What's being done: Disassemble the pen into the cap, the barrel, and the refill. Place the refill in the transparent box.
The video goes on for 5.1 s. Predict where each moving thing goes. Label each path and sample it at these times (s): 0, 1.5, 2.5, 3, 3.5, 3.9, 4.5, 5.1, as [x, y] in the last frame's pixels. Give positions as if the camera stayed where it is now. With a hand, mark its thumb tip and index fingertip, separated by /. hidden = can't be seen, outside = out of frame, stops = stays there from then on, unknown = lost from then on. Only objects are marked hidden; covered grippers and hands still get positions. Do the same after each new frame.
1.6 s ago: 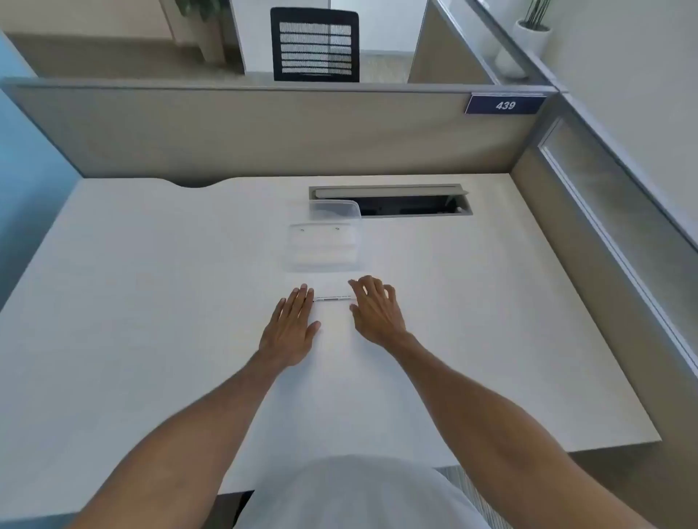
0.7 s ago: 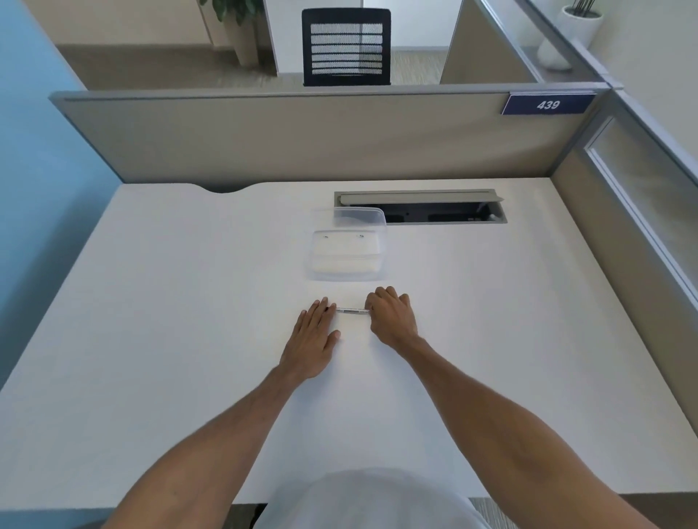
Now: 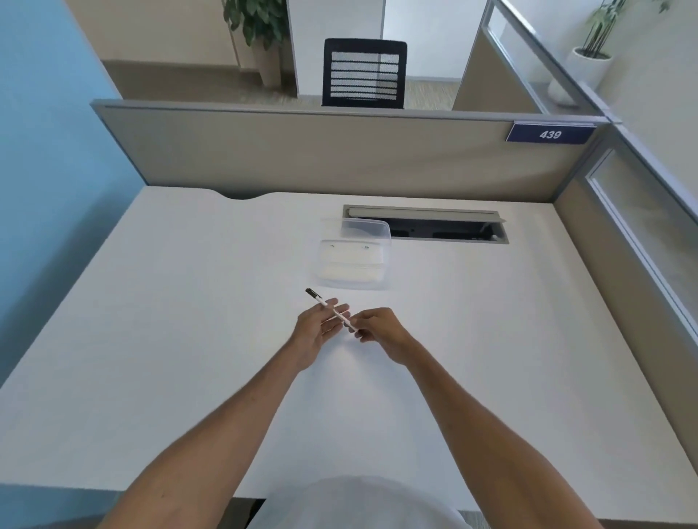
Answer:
white pen barrel with black tip: [330, 310] [329, 296] [332, 296] [325, 298] [320, 306] [311, 308] [311, 310] [312, 304]
short black pen cap: hidden hidden hidden [348, 321] [345, 327] [354, 320] [381, 314] [381, 312]
left hand: [332, 309]/[338, 306] [333, 296]/[335, 296] [337, 301]/[343, 300] [333, 302]/[339, 301] [324, 308]/[328, 302] [316, 311]/[318, 306] [314, 312]/[317, 309] [313, 310]/[315, 312]
right hand: [356, 326]/[351, 331] [352, 326]/[349, 343] [351, 319]/[339, 336] [357, 325]/[350, 340] [351, 334]/[349, 332] [363, 323]/[364, 326] [384, 315]/[389, 320] [387, 320]/[385, 327]

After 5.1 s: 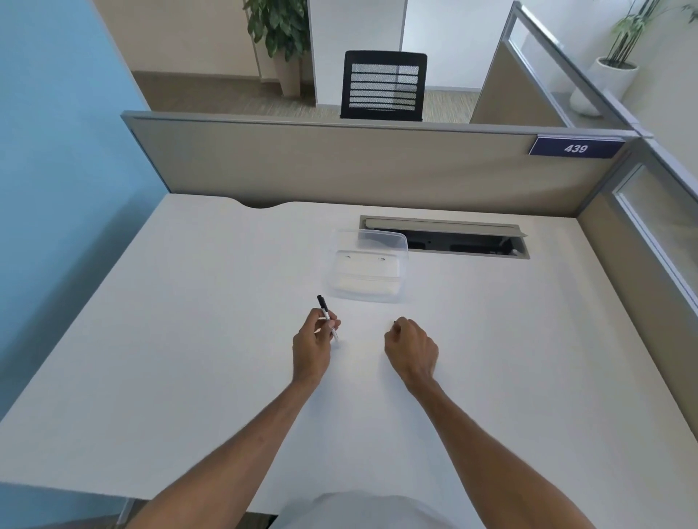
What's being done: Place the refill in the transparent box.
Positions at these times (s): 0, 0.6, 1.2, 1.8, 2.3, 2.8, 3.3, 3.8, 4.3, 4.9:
white pen barrel with black tip: [327, 316] [324, 316] [337, 327] [296, 282] [280, 302] [287, 310] [303, 303] [301, 305] [317, 312] [345, 330]
thin dark pen refill: hidden hidden hidden [326, 330] [326, 330] [319, 327] [345, 260] [336, 266] stops
left hand: [329, 322]/[330, 324] [323, 321]/[328, 326] [334, 333]/[339, 340] [300, 284]/[304, 286] [281, 303]/[293, 305] [284, 310]/[291, 306] [301, 302]/[306, 301] [299, 304]/[304, 302] [316, 309]/[322, 307] [346, 330]/[350, 327]
right hand: [403, 335]/[401, 342] [407, 333]/[406, 341] [397, 336]/[394, 342] [388, 329]/[384, 334] [344, 321]/[342, 326] [330, 330]/[330, 329] [353, 259]/[350, 263] [360, 248]/[357, 248] [388, 245]/[383, 250] [424, 347]/[436, 351]

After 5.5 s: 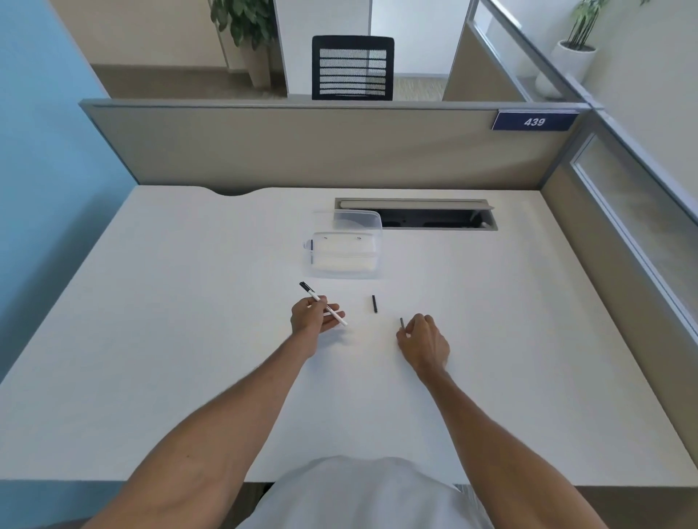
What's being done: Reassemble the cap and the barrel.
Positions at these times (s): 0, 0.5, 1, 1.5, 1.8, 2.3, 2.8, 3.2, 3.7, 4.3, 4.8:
white pen barrel with black tip: [324, 304] [319, 301] [320, 294] [317, 287] [316, 289] [315, 285] [310, 287] [311, 292] [309, 292] [307, 284] [309, 285]
short black pen cap: [374, 303] [374, 303] [374, 303] [374, 303] [374, 303] [374, 303] [374, 303] [374, 303] [371, 302] [336, 293] [337, 294]
thin dark pen refill: [402, 325] [388, 313] [349, 300] [339, 293] [341, 294] hidden hidden hidden hidden hidden hidden
left hand: [324, 301]/[327, 304] [321, 300]/[325, 299] [319, 292]/[320, 291] [315, 287]/[316, 285] [317, 288]/[319, 287] [314, 286]/[317, 286] [310, 288]/[309, 286] [314, 293]/[313, 291] [311, 294]/[313, 290] [311, 284]/[311, 283] [312, 285]/[312, 283]
right hand: [406, 330]/[412, 334] [398, 320]/[397, 321] [354, 305]/[355, 303] [344, 300]/[345, 297] [344, 300]/[344, 297] [334, 292]/[330, 283] [385, 291]/[378, 284] [376, 309]/[385, 308] [381, 311]/[383, 311] [347, 300]/[347, 296] [347, 300]/[346, 298]

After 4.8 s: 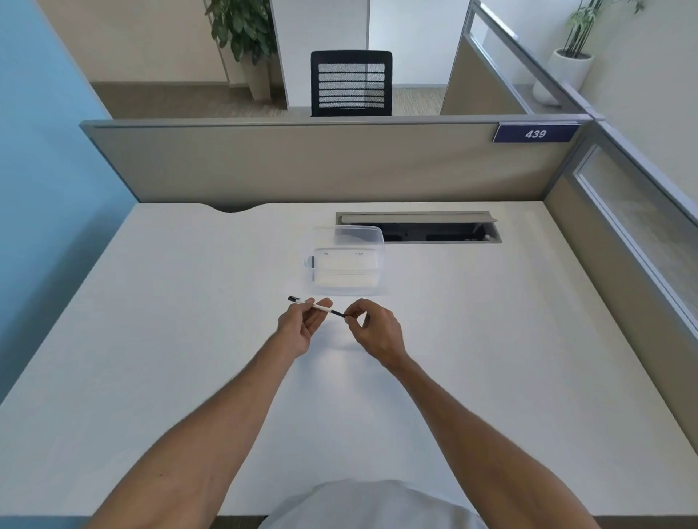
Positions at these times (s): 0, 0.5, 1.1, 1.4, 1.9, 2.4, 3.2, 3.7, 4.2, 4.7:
white pen barrel with black tip: [311, 304] [314, 306] [314, 303] [312, 303] [318, 303] [336, 303] [381, 318] [390, 329] [392, 331] [377, 315]
short black pen cap: [339, 314] [342, 316] [347, 313] [346, 311] [348, 314] [372, 309] [411, 302] [422, 302] hidden hidden
left hand: [314, 304]/[314, 303] [316, 306]/[317, 303] [315, 305]/[316, 303] [313, 305]/[315, 302] [319, 303]/[322, 301] [322, 300]/[322, 299] [358, 332]/[365, 335] [374, 341]/[382, 348] [379, 342]/[387, 347] [361, 328]/[365, 331]
right hand: [350, 320]/[349, 318] [353, 322]/[352, 320] [359, 321]/[359, 318] [358, 318]/[357, 316] [350, 316]/[349, 312] [365, 308]/[365, 309] [413, 294]/[392, 303] [415, 293]/[413, 321] [415, 300]/[419, 320] [403, 290]/[390, 301]

